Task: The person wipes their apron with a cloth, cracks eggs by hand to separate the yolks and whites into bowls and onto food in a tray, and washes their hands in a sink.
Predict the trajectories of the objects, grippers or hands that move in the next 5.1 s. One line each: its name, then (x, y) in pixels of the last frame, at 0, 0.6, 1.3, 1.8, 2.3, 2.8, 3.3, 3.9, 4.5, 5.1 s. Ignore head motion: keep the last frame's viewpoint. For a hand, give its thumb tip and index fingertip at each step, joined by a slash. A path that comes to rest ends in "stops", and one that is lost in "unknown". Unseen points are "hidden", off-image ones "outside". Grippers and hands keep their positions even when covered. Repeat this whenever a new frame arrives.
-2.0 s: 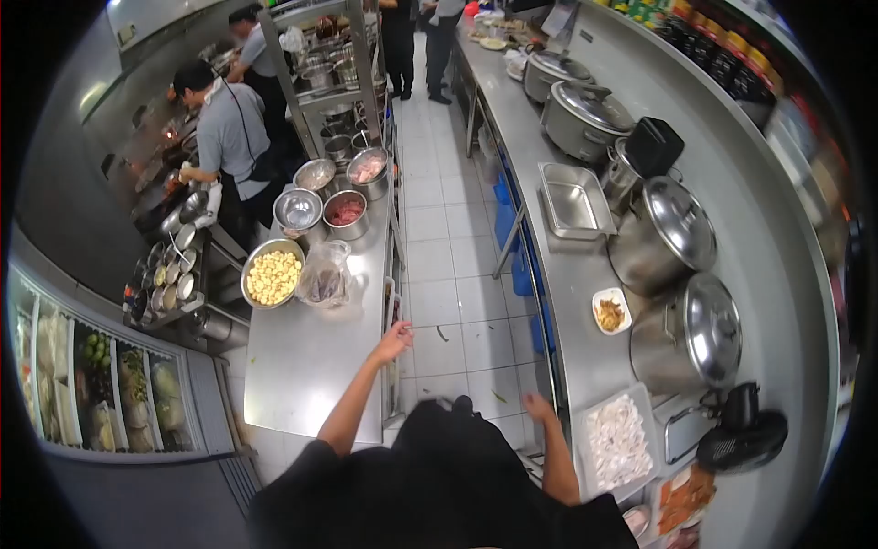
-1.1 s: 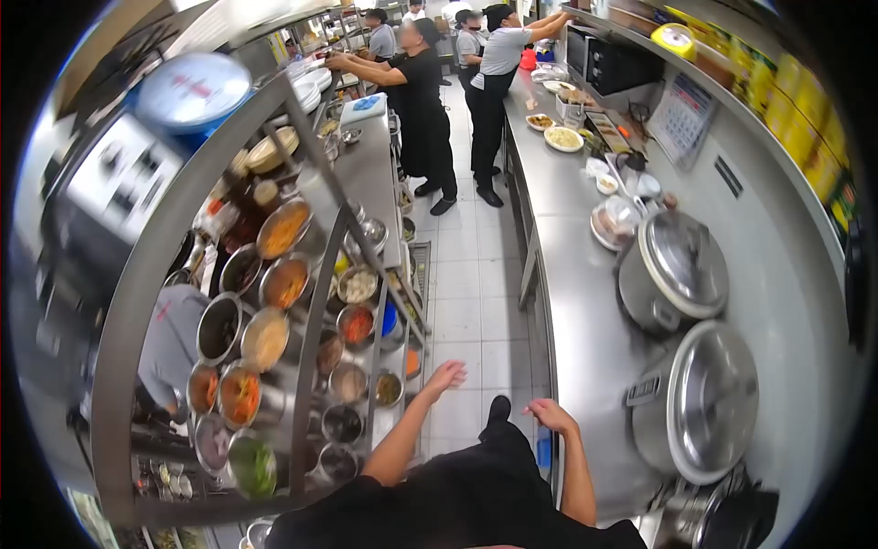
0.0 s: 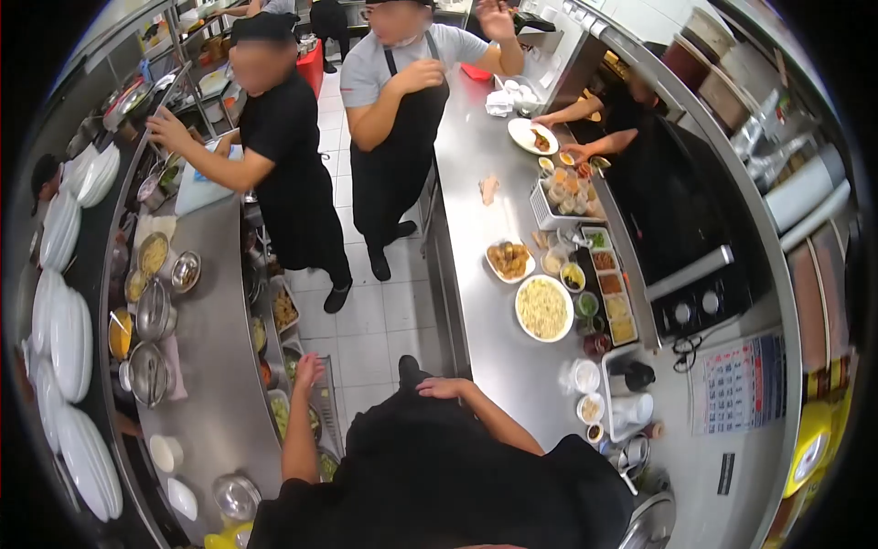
left hand: (313, 358)/(318, 356) (346, 340)/(347, 347) (347, 158)/(343, 162) (326, 136)/(328, 143) (297, 144)/(298, 148) (276, 132)/(277, 137) (295, 82)/(294, 85) (308, 45)/(309, 49) (349, 40)/(350, 42) (354, 34)/(356, 35)
right hand: (420, 395)/(416, 388) (378, 242)/(384, 251) (343, 119)/(343, 119) (338, 133)/(338, 137) (343, 148)/(343, 147) (333, 83)/(333, 83) (339, 52)/(338, 55) (299, 30)/(299, 31) (268, 43)/(266, 43) (268, 42)/(265, 43)

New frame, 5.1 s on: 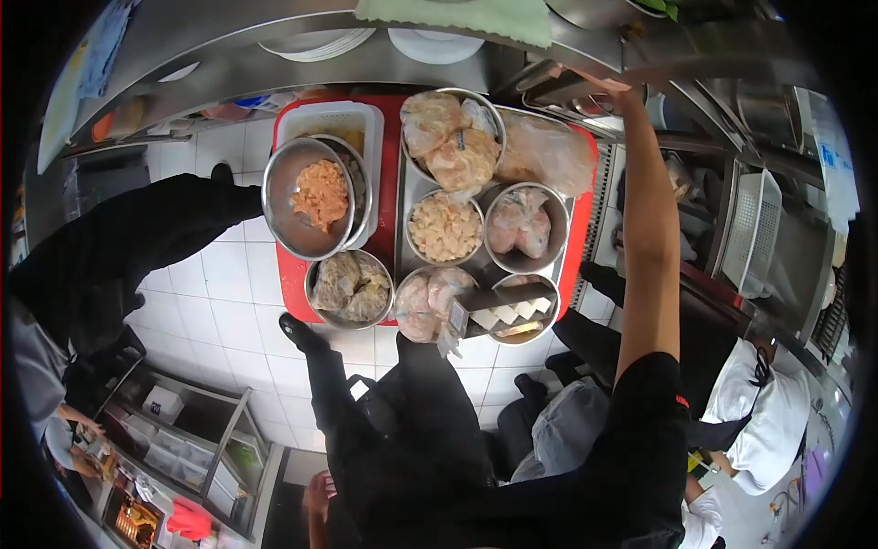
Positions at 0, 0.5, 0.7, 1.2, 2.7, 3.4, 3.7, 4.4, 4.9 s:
three white eggs: hidden hidden hidden hidden (136, 492) (111, 478) (89, 455) (59, 409) (47, 394)
blue cloth: (25, 278) (25, 278) (25, 278) (25, 278) (25, 278) (25, 278) (25, 278) (25, 274) (36, 350)
left hand: (322, 476)/(329, 474) (329, 482)/(335, 481) (327, 484)/(333, 482) (332, 486)/(341, 484) (132, 483)/(127, 471) (111, 472)/(106, 463) (87, 457)/(84, 446) (57, 410)/(58, 403) (46, 396)/(47, 389)
right hand: (584, 76)/(590, 64) (575, 73)/(582, 60) (571, 68)/(579, 54) (580, 65)/(592, 50) (141, 504)/(126, 492) (103, 481)/(105, 478) (75, 441)/(77, 439) unknown

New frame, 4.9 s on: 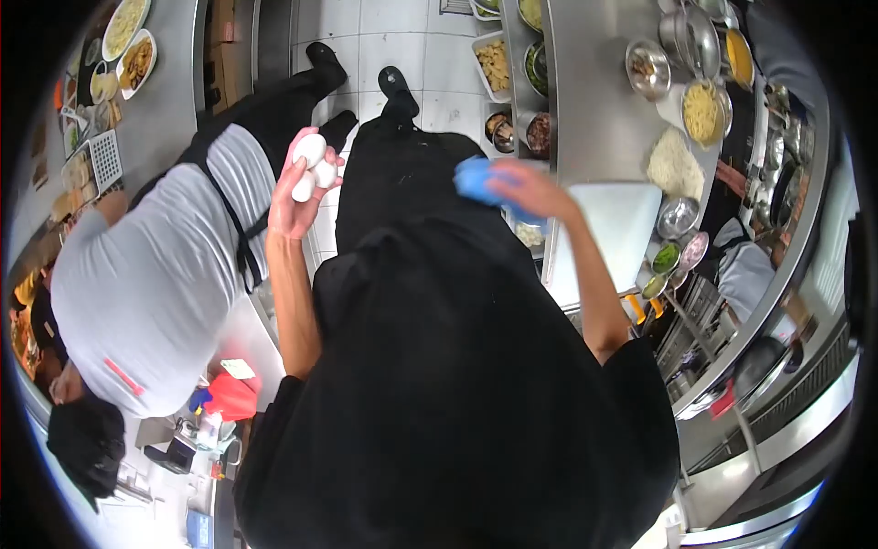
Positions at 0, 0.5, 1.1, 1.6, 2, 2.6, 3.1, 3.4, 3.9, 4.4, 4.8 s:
three white eggs: (311, 166) (289, 114) outside hidden hidden hidden hidden hidden hidden hidden hidden
blue cloth: (487, 184) (425, 101) (628, 143) hidden hidden hidden hidden hidden hidden hidden hidden
left hand: (304, 162)/(317, 133) (272, 88)/(285, 82) outside unknown
right hand: (496, 182)/(491, 173) (426, 97)/(420, 93) (619, 123)/(624, 106) unknown

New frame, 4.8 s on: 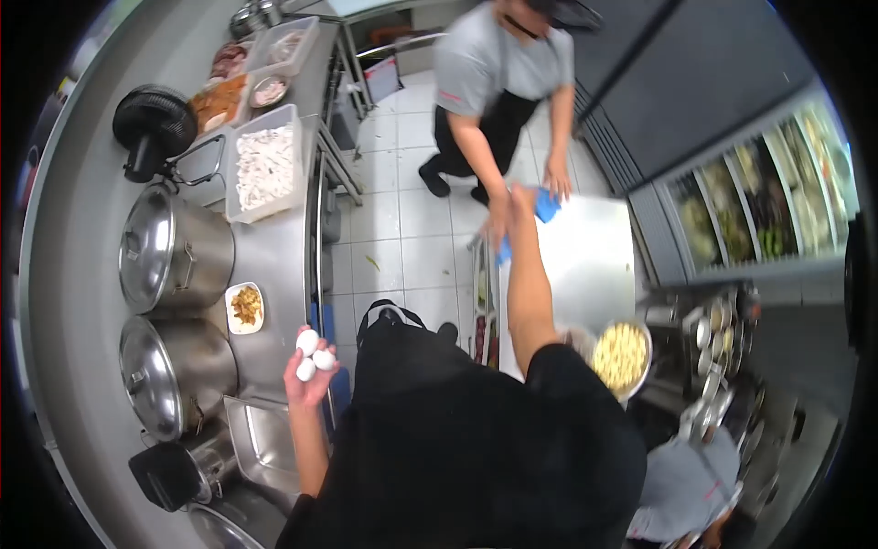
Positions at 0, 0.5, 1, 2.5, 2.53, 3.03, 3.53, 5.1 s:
three white eggs: (313, 355) (348, 145) (384, 23) (316, 26) stops
blue cloth: (539, 210) (535, 143) (594, 186) outside outside outside outside hidden
left hand: (298, 350)/(307, 327) (330, 106)/(345, 101) outside/(392, 1) (325, 2)/(316, 0) (325, 2)/outside outside outside unknown
right hand: (510, 177)/(531, 187) (594, 195)/(611, 206) (613, 202)/(620, 226) outside outside outside outside unknown

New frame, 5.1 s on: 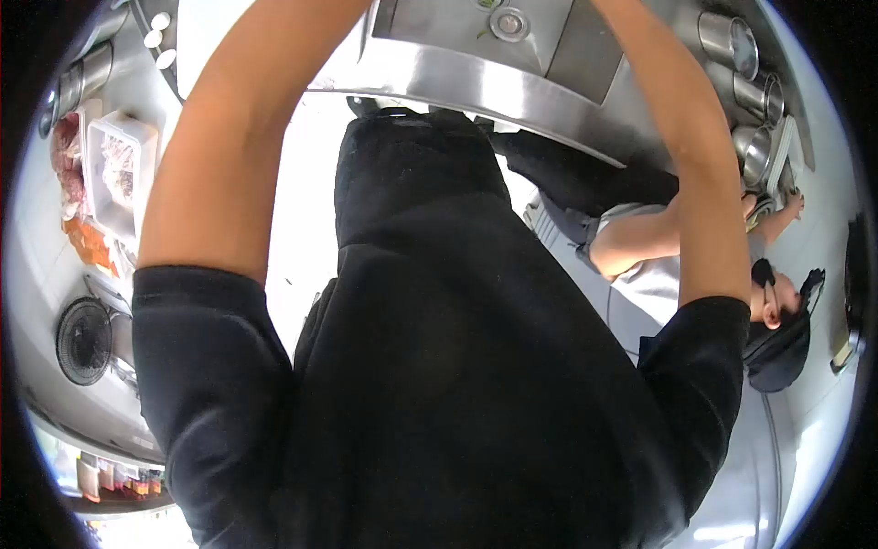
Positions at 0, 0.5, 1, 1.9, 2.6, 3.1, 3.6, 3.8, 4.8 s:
blue cloth: hidden hidden (353, 242) (336, 241) (378, 285) (322, 232) (329, 204) (330, 209) (303, 215)

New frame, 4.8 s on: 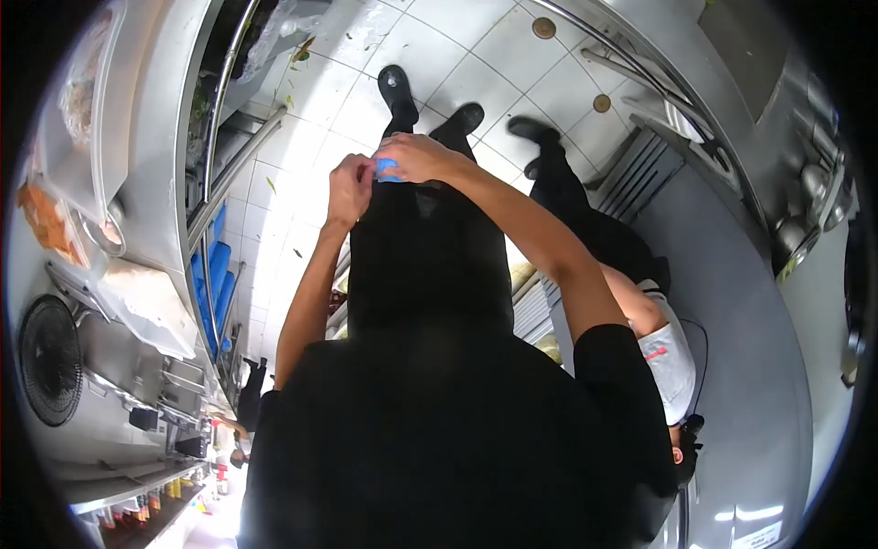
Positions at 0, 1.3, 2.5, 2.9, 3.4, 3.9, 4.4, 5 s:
blue cloth: (387, 169) (508, 232) (448, 182) (347, 192) (375, 189) (492, 256) (407, 286) (450, 260)
left hand: (371, 168)/(373, 167) (240, 305)/(236, 306) (287, 309)/(285, 311) (351, 329)/(351, 327) (343, 318)/(343, 314) (357, 315)/(333, 297) (375, 279)/(365, 276) (385, 278)/(376, 276)
right hand: (388, 177)/(385, 167) (504, 234)/(506, 225) (448, 181)/(452, 172) (342, 189)/(344, 176) (371, 182)/(365, 168) (493, 253)/(497, 241) (414, 289)/(410, 276) (445, 255)/(437, 246)

